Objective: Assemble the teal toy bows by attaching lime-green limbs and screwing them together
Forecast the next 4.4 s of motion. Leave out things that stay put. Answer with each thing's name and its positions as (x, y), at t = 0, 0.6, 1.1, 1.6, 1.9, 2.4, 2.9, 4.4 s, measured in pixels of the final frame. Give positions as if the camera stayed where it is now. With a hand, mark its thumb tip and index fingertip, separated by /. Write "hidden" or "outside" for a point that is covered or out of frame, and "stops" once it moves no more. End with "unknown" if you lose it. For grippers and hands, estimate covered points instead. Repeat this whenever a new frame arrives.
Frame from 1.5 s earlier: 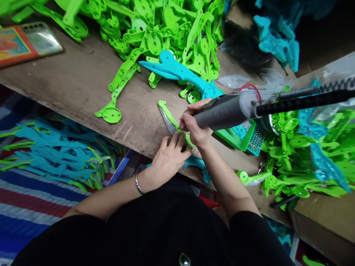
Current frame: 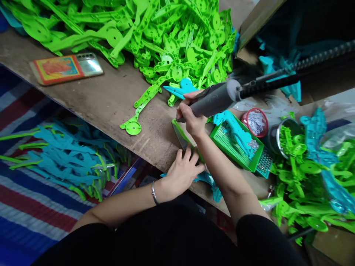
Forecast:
grey electric screwdriver: (214, 100) (221, 100) (297, 161) (301, 165) stops
lime-green limb cover half: (185, 137) (185, 137) (190, 143) (191, 145) (189, 143) (198, 142) (204, 144) (199, 148)
lime-green limb base half: (184, 138) (185, 138) (190, 144) (191, 146) (189, 144) (197, 145) (203, 146) (198, 149)
clear plastic blade insert: (180, 137) (180, 138) (189, 149) (187, 148) (186, 146) (197, 144) (201, 146) (193, 147)
left hand: (197, 173)/(200, 162) (197, 175)/(201, 161) (186, 151)/(191, 142) (176, 147)/(170, 135) (179, 142)/(171, 132) (212, 162)/(200, 138) (213, 160)/(207, 139) (200, 146)/(196, 139)
right hand: (180, 103)/(181, 100) (188, 102)/(190, 95) (261, 154)/(263, 150) (259, 186)/(261, 162) (198, 163)/(196, 147) (213, 163)/(203, 153) (216, 164)/(206, 151) (212, 171)/(212, 155)

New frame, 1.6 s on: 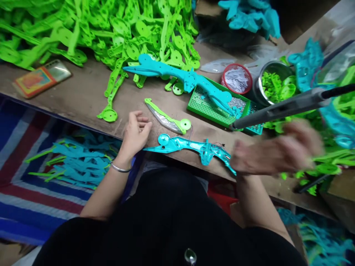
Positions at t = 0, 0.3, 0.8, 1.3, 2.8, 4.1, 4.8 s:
lime-green limb cover half: (167, 118) (164, 116) (167, 111) (173, 111) (170, 117) (174, 102) (172, 99)
lime-green limb base half: (167, 120) (165, 118) (167, 115) (172, 114) (170, 118) (172, 104) (170, 101)
clear plastic blade insert: (164, 122) (162, 121) (167, 114) (170, 114) (164, 117) (169, 102) (167, 99)
left hand: (151, 123)/(144, 114) (153, 117)/(144, 111) (186, 127)/(172, 109) (184, 123)/(176, 107) (172, 115)/(167, 110) (176, 127)/(177, 108) (177, 125)/(172, 106)
right hand: (224, 132)/(225, 110) (179, 134)/(174, 119) (187, 127)/(177, 122) (191, 128)/(178, 118) (187, 135)/(184, 120) (179, 130)/(172, 122) (179, 126)/(171, 118)

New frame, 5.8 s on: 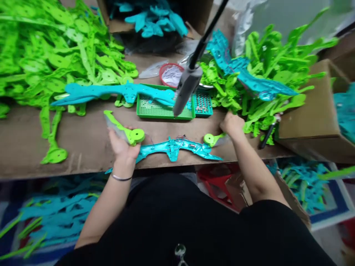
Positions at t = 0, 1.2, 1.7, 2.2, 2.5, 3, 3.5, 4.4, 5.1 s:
lime-green limb cover half: (123, 129) (120, 128) (118, 129) (117, 127) (115, 128) (118, 127) (107, 125) (106, 128) (106, 120)
lime-green limb base half: (123, 130) (123, 129) (122, 129) (121, 128) (118, 128) (121, 128) (113, 126) (113, 128) (122, 131)
clear plastic blade insert: (116, 132) (117, 131) (115, 131) (114, 129) (110, 128) stops
small red-handled pick tool: hidden (137, 143) (135, 143) (141, 141) (145, 139) (201, 129) (203, 125) stops
left hand: (107, 126)/(124, 129) (103, 129)/(125, 123) (106, 134)/(125, 130) (103, 131)/(123, 128) (105, 124)/(119, 127) (116, 121)/(123, 125) (121, 125)/(121, 124) (126, 128)/(121, 122) (129, 127)/(121, 121)
right hand: (223, 123)/(226, 117) (141, 148)/(137, 145) (143, 145)/(143, 145) (136, 138)/(139, 138) (152, 135)/(156, 137) (203, 128)/(203, 128) (136, 143)/(127, 135) (132, 141)/(121, 131) (135, 125)/(126, 121)

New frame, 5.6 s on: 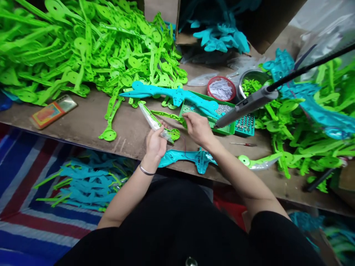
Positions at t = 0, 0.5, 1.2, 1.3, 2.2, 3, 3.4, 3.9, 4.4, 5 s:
lime-green limb cover half: (168, 115) (169, 123) stops
lime-green limb base half: (159, 125) (161, 125) (167, 125) (164, 122) (160, 120) (157, 125) (153, 128) (148, 119) (137, 112) (155, 124)
clear plastic blade insert: (154, 123) (155, 123) (162, 122) (160, 121) (161, 118) (174, 101) (155, 102) (155, 107) (155, 112) (155, 112)
left hand: (165, 125)/(160, 121) (170, 130)/(163, 119) (176, 132)/(168, 122) (170, 128)/(166, 120) (166, 122)/(162, 117) (162, 122)/(161, 119) (156, 124)/(151, 120) (161, 125)/(154, 116) (140, 108)/(148, 116) (142, 113)/(147, 117)
right hand: (184, 116)/(180, 115) (180, 133)/(177, 129) (167, 114)/(161, 116) (166, 114)/(162, 115) (176, 135)/(170, 129) (178, 109)/(176, 110) (163, 105)/(156, 104) (153, 121)/(148, 121) (146, 118)/(147, 121) (170, 118)/(166, 118)

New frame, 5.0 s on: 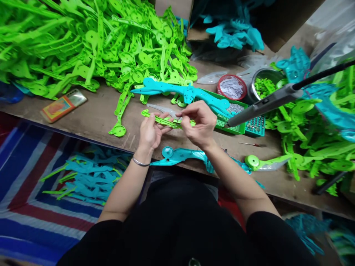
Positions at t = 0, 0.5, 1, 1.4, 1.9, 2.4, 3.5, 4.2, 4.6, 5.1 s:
lime-green limb with clear blade: (267, 163) (267, 163) (267, 163) (267, 163) (284, 162) (270, 163) (275, 160) stops
right hand: (184, 116)/(180, 116) (266, 123)/(265, 119) (338, 150)/(330, 142) (302, 147)/(295, 143) (252, 166)/(246, 163) (262, 171)/(255, 155) (230, 159)/(223, 157) (264, 163)/(264, 161) (223, 161)/(219, 161) (256, 159)/(248, 156)

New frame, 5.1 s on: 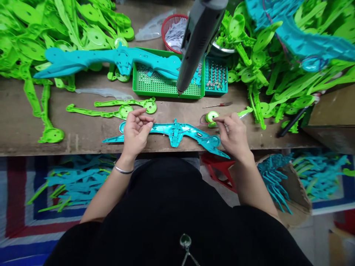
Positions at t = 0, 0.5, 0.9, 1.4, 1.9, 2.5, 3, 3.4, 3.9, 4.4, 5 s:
left hand: (154, 123)/(146, 111) (165, 132)/(170, 125) (167, 133)/(173, 125) (169, 133)/(174, 124) (171, 131)/(172, 130) (170, 133)/(174, 127) (176, 131)/(178, 132) (170, 131)/(174, 127) (173, 137)/(173, 133) (176, 139)/(174, 131) (174, 140)/(170, 136)
right hand: (217, 122)/(210, 121) (190, 130)/(182, 122) (186, 127)/(182, 125) (193, 129)/(193, 132) (194, 128)/(194, 129) (187, 132)/(184, 131) (186, 133)/(184, 125) (182, 133)/(181, 134) (182, 131)/(183, 134) (183, 131)/(183, 135) (179, 131)/(179, 131)

